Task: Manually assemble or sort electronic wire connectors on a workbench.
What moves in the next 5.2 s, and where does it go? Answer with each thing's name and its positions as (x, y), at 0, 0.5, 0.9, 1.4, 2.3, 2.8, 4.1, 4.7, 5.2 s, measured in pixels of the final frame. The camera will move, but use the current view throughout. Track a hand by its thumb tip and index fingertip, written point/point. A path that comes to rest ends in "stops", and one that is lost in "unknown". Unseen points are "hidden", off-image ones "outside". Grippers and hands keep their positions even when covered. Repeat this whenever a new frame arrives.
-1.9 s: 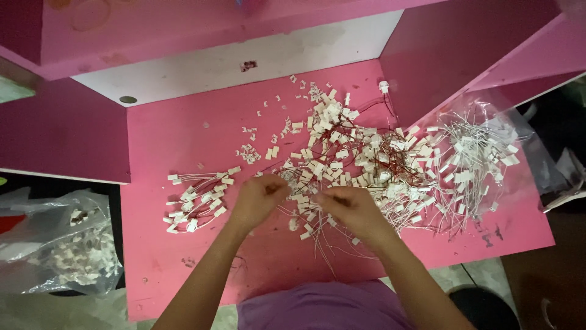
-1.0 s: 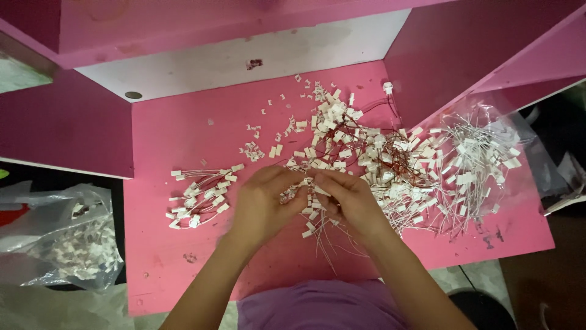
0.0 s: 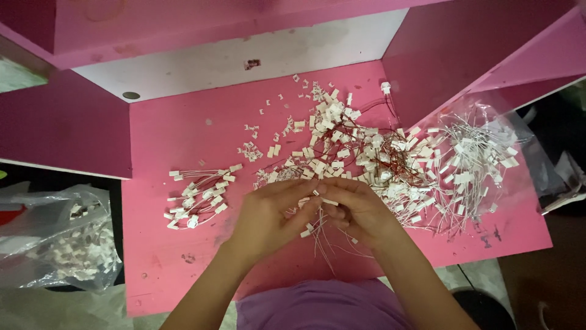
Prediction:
white connector with red and black wires: (320, 200) (319, 189) (318, 190) (321, 189) (333, 247) (315, 243) (345, 230) (345, 229) (329, 224)
small connector with white wires: hidden hidden hidden hidden (272, 218) (300, 201) (286, 252) (309, 246) (266, 267)
left hand: (313, 200)/(317, 181) (313, 199)/(315, 183) (309, 198)/(313, 181) (313, 197)/(320, 180) (279, 211)/(281, 209) (301, 186)/(305, 182) (324, 194)/(330, 190) (328, 193)/(337, 189) (317, 211)/(324, 213)
right hand: (325, 187)/(316, 189) (335, 184)/(329, 185) (329, 189)/(327, 187) (331, 186)/(330, 186) (323, 218)/(319, 226) (309, 207)/(304, 212) (345, 178)/(342, 182) (350, 175)/(343, 175) (350, 175)/(339, 178)

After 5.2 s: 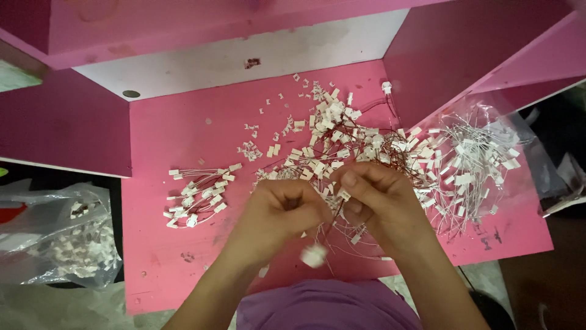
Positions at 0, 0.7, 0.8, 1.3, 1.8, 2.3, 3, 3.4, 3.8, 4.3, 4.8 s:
white connector with red and black wires: (330, 225) (334, 198) (334, 202) (331, 197) (333, 190) (334, 195) (317, 189) (331, 217) (315, 230) (323, 199) (323, 203)
small connector with white wires: (266, 269) (267, 271) (266, 269) (326, 201) (329, 195) (329, 198) (304, 211) (325, 258) (324, 236) (316, 206) (320, 220)
left hand: (318, 212)/(324, 214) (322, 205)/(318, 219) (322, 203)/(319, 216) (319, 205)/(320, 213) (326, 197)/(328, 203) (322, 204)/(323, 206) (312, 215)/(310, 203) (269, 200)/(268, 202) (276, 198)/(275, 197) (313, 198)/(317, 184) (323, 208)/(321, 197)
right hand: (351, 176)/(339, 179) (336, 184)/(332, 179) (333, 186)/(327, 183) (335, 188)/(332, 181) (344, 181)/(337, 174) (343, 185)/(333, 183) (349, 187)/(345, 178) (348, 193)/(344, 198) (334, 195)/(332, 205) (335, 187)/(328, 191) (332, 193)/(332, 200)

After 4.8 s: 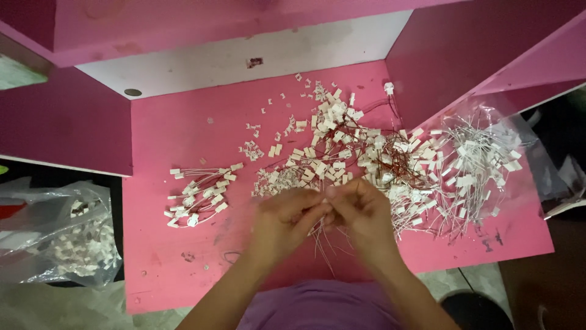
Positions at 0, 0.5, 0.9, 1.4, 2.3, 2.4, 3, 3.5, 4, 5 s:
white connector with red and black wires: (325, 202) (214, 194) hidden hidden hidden hidden hidden hidden hidden hidden
white connector with red and black wires: hidden hidden hidden (287, 159) (293, 162) (296, 164) (311, 176) (311, 182) (316, 190) (314, 189)
small white connector housing: hidden hidden hidden hidden (321, 168) (317, 163) (336, 180) (341, 183) (338, 190) (331, 186)
left hand: (325, 207)/(323, 195) (228, 194)/(220, 187) (289, 169)/(285, 163) (284, 165)/(286, 170) (288, 166)/(293, 169) (287, 166)/(292, 172) (306, 178)/(311, 185) (301, 180)/(306, 186) (310, 193)/(311, 195) (313, 188)/(309, 182)
right hand: (333, 191)/(333, 198) (354, 188)/(348, 190) (331, 188)/(330, 186) (308, 181)/(308, 171) (309, 173)/(315, 160) (317, 165)/(318, 159) (345, 189)/(335, 168) (342, 195)/(334, 174) (351, 189)/(335, 178) (340, 188)/(323, 176)

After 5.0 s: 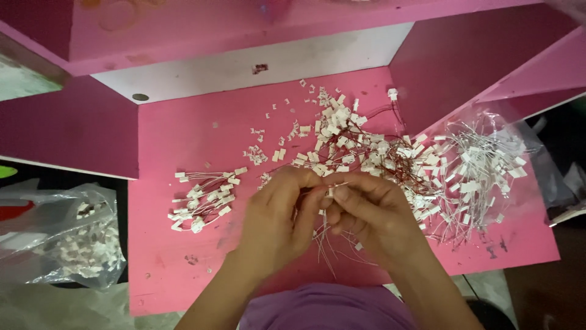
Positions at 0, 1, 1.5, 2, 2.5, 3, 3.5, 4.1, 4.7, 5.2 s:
white connector with red and black wires: (319, 192) (321, 191) (311, 197) (316, 201) (314, 199) (322, 200) (347, 216) (345, 218) (329, 209) (332, 209)
small white connector housing: (336, 190) (336, 188) (335, 195) (346, 191) (336, 192) (337, 198) (348, 206) (346, 216) (330, 206) (333, 211)
left hand: (318, 192)/(315, 186) (319, 194)/(318, 189) (305, 200)/(306, 197) (306, 208)/(303, 199) (315, 201)/(311, 197) (310, 199)/(316, 188) (284, 220)/(291, 212) (301, 239)/(303, 227) (321, 206)/(323, 198) (324, 203)/(330, 190)
right hand: (345, 193)/(328, 181) (340, 192)/(328, 182) (350, 197)/(342, 186) (357, 194)/(341, 182) (343, 196)/(328, 187) (341, 202)/(330, 196) (351, 205)/(344, 205) (344, 206)/(343, 216) (331, 210)/(326, 215) (338, 202)/(328, 204)

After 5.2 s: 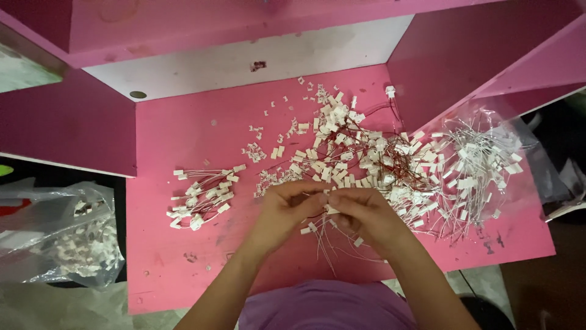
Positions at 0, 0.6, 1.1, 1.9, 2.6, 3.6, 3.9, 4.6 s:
white connector with red and black wires: (331, 206) (330, 201) (352, 211) (324, 245) (332, 241) (353, 187) (352, 185) (339, 226)
small white connector housing: (331, 208) (334, 198) (353, 203) (336, 220) (327, 219) (378, 155) (368, 162) (347, 196)
small connector with white wires: hidden hidden hidden (317, 217) (289, 245) (290, 253) (289, 248) (325, 204)
left hand: (322, 200)/(329, 187) (325, 209)/(330, 192) (317, 225)/(315, 216) (317, 214)/(320, 199) (315, 191)/(321, 191) (322, 206)/(319, 207) (312, 209)/(315, 208) (316, 208)/(326, 207)
right hand: (336, 199)/(326, 201) (345, 191)/(343, 194) (354, 193)/(350, 199) (334, 206)/(323, 211) (331, 212)/(323, 209) (372, 164)/(368, 155) (366, 164)/(367, 153) (352, 189)/(344, 190)

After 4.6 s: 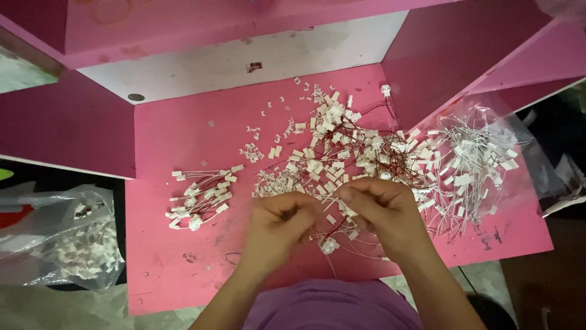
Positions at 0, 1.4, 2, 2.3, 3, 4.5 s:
white connector with red and black wires: (335, 229) (333, 210) (331, 208) (331, 210) (326, 206) (325, 174)
small white connector housing: (342, 199) (338, 207) (332, 204) (332, 207) (326, 203) (347, 197)
small connector with white wires: (320, 208) (286, 252) (324, 208) (324, 210) (322, 206) (326, 216)
left hand: (311, 212)/(322, 211) (312, 215)/(313, 225) (326, 214)/(326, 226) (319, 212)/(314, 219) (319, 211)/(318, 219) (313, 215)/(319, 213)
right hand: (348, 193)/(340, 193) (348, 199)/(339, 194) (337, 197)/(328, 194) (336, 200)/(329, 192) (331, 199)/(325, 195) (353, 197)/(347, 186)

